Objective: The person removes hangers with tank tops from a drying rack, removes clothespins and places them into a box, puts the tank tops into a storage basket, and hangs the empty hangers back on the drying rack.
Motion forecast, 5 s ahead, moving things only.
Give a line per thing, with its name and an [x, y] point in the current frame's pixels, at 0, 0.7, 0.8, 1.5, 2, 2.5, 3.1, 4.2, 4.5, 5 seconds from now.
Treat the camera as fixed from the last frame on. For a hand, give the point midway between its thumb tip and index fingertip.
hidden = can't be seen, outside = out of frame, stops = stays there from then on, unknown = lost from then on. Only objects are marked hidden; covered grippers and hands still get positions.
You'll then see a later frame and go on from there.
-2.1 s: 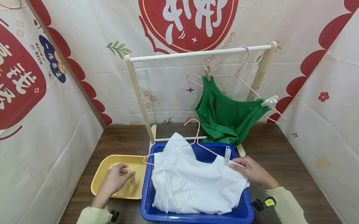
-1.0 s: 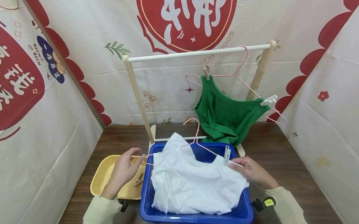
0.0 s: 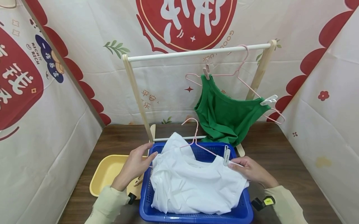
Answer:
pink wire hanger: [195, 142] [195, 144] [195, 144] [195, 145] [193, 146] stops
left hand: [161, 149] [165, 156] [165, 157] [166, 165] [165, 167] stops
right hand: [234, 167] [235, 167] [236, 167] [236, 167] [235, 167] [234, 168] [234, 168] [229, 153] stops

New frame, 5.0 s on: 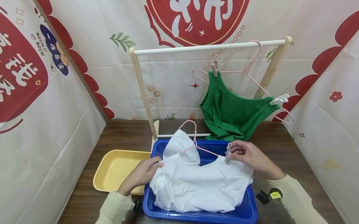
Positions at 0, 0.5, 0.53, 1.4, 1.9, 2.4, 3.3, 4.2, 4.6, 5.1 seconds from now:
white tank top: [199, 185] [199, 185] [199, 185] [198, 185] [199, 185] [198, 185] [198, 185] [196, 185] [194, 185] [191, 187]
pink wire hanger: [196, 146] [195, 146] [195, 146] [195, 145] [195, 145] [195, 146] [195, 146] [189, 149] [184, 152] [182, 153]
white-grey clothespin: [228, 154] [229, 154] [229, 154] [229, 152] [230, 150] [225, 142] [206, 133] [179, 137] [168, 134] [163, 135]
right hand: [234, 154] [234, 154] [234, 154] [234, 151] [236, 149] [231, 142] [213, 133] [185, 139] [174, 137] [169, 136]

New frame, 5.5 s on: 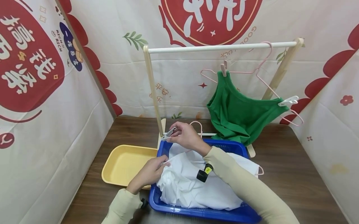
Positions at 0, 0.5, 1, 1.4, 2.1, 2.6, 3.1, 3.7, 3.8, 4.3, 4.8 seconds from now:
pink wire hanger: [201, 136] [202, 142] [202, 144] [202, 144] [202, 144] [202, 144] [202, 144] [202, 144] [202, 143] [195, 149] [203, 144]
white-grey clothespin: [169, 134] [165, 136] [161, 140] [158, 141] [154, 141] [153, 142] [142, 168] stops
right hand: [174, 136] [170, 139] [166, 142] [164, 143] [159, 144] [158, 145] [158, 144] [172, 142] [175, 142] [194, 144] [215, 141]

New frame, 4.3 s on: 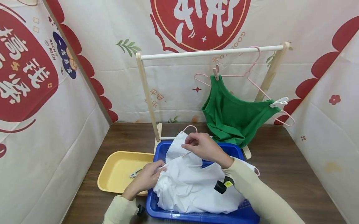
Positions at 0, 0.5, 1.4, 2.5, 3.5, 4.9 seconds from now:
white tank top: [196, 185] [197, 184] [198, 185] [200, 185] [204, 181] [206, 177]
pink wire hanger: [190, 152] [198, 147] [198, 147] [204, 147] [220, 143] [239, 144]
right hand: [189, 147] [209, 143] [212, 152] [219, 154] [236, 151] [252, 152]

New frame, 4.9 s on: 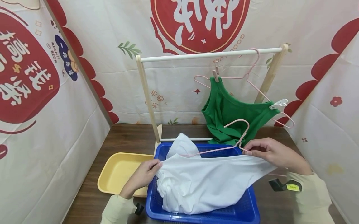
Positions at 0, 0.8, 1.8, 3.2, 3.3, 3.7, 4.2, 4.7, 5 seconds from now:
white tank top: [205, 179] [206, 180] [201, 181] [195, 181] stops
pink wire hanger: [238, 146] [246, 133] [215, 126] [213, 103] [210, 102] [202, 102] [197, 102] [193, 100] [191, 97]
left hand: [168, 167] [168, 168] [170, 170] [160, 159] [159, 159] [160, 159] [162, 160] stops
right hand: [251, 154] [256, 149] [225, 141] [218, 121] [216, 121] [208, 119] [203, 118] [198, 115] [195, 112]

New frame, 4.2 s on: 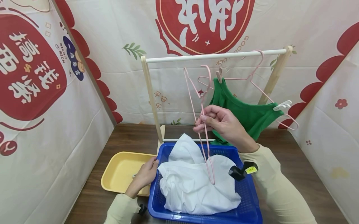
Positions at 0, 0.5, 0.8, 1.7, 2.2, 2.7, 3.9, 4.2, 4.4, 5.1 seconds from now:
pink wire hanger: [200, 103] [197, 100] [194, 97] [187, 89] [186, 86] [183, 87] [181, 93] stops
right hand: [206, 118] [201, 116] [198, 113] [192, 101] [189, 95] [187, 94] [186, 99] [190, 101] [192, 103] [214, 107]

